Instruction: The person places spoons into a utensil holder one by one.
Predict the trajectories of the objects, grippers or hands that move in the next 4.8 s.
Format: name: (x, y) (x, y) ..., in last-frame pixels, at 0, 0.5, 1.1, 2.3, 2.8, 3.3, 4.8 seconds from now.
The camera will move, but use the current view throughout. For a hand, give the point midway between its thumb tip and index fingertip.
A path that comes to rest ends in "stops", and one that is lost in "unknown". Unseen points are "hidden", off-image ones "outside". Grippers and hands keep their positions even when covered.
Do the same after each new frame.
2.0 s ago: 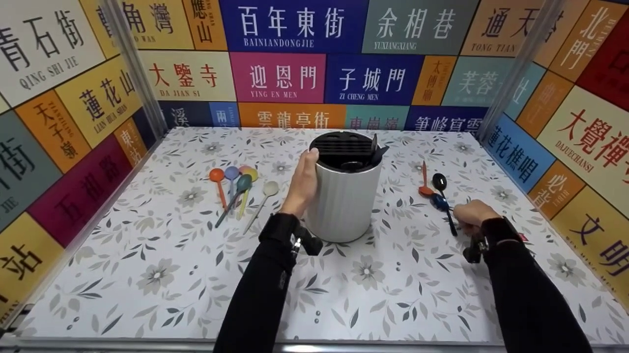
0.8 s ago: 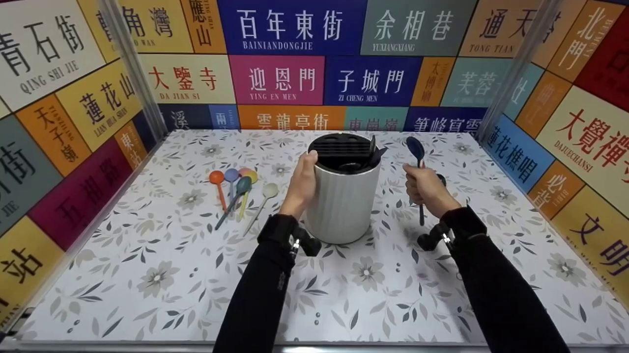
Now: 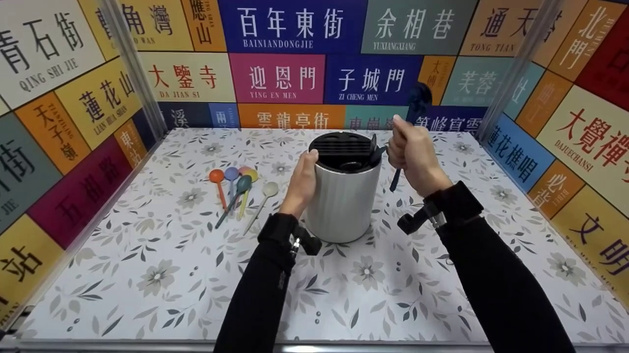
dark blue spoon: (409, 131) (419, 110) (415, 111) (384, 127) (381, 134) (382, 143) (382, 143)
right hand: (409, 128) (415, 107) (416, 106) (379, 121) (376, 119) (394, 107) (448, 180)

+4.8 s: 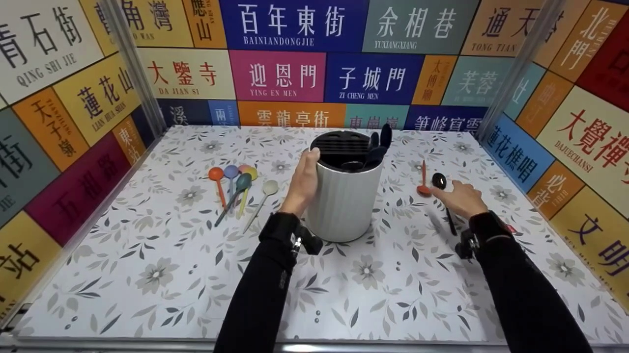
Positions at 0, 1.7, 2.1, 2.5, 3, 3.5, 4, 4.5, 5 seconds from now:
black spoon: (445, 202) (442, 206) (442, 198) (442, 190) (437, 171) (431, 159) (425, 144) (425, 132) (435, 107)
right hand: (449, 180) (458, 214) unknown

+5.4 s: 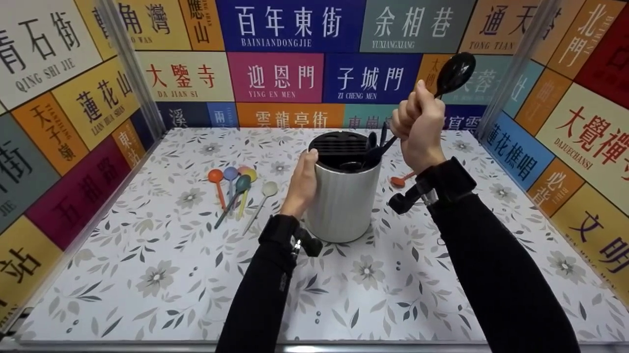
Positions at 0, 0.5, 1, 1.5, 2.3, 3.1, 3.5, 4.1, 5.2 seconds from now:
black spoon: (425, 106) (415, 115) (409, 123) (390, 134) (386, 131) (382, 138) stops
reddish-brown spoon: (407, 177) (407, 177) (407, 177) (407, 177) (407, 177) (407, 177) (407, 177) (399, 175) (415, 196)
right hand: (427, 98) (414, 109) (402, 120) (382, 125) (384, 103) (416, 113) (403, 143) (395, 175) (407, 197)

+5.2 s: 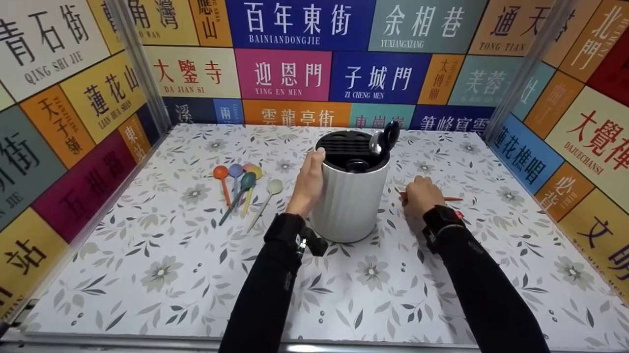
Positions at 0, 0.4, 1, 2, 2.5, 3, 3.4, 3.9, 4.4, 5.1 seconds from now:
reddish-brown spoon: (429, 198) (416, 195) (410, 188) (420, 158) (426, 125) (403, 131) (388, 144) (381, 150) (376, 155) (376, 155)
right hand: (413, 198) (409, 185) (403, 180) (433, 129) (446, 94) (417, 105) (395, 122) (381, 123) (417, 105) (380, 143)

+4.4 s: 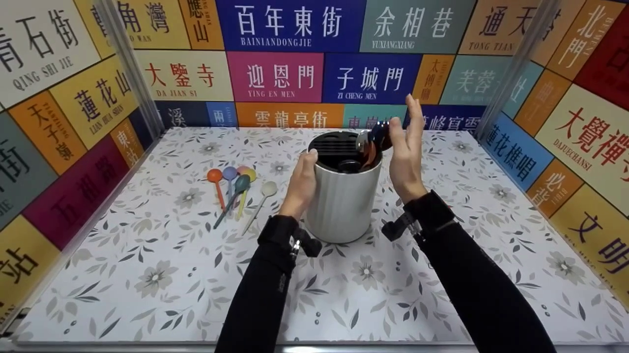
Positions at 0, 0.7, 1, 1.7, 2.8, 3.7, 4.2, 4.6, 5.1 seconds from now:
off-white spoon: (259, 206) (259, 206) (259, 206) (259, 206) (269, 192) (266, 199) (275, 166) (277, 150) (289, 117)
left hand: (321, 148) (320, 146) (320, 146) (322, 147) (267, 190) (272, 192) (286, 164) (289, 142) (300, 109)
right hand: (407, 105) (372, 143) (372, 144) (372, 150) stops

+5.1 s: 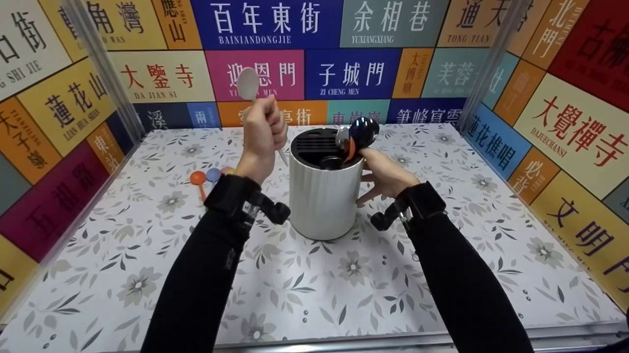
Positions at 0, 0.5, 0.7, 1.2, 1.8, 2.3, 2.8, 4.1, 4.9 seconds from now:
off-white spoon: (265, 116) (293, 112) (308, 119) (319, 122) (330, 151) stops
teal green spoon: (220, 197) (220, 197) (220, 197) (220, 197) (220, 197) (220, 197) hidden (220, 199) (224, 179)
left hand: (277, 107) (308, 104) (321, 112) (337, 121) (327, 89) (285, 90) (255, 119) (226, 204) (237, 182)

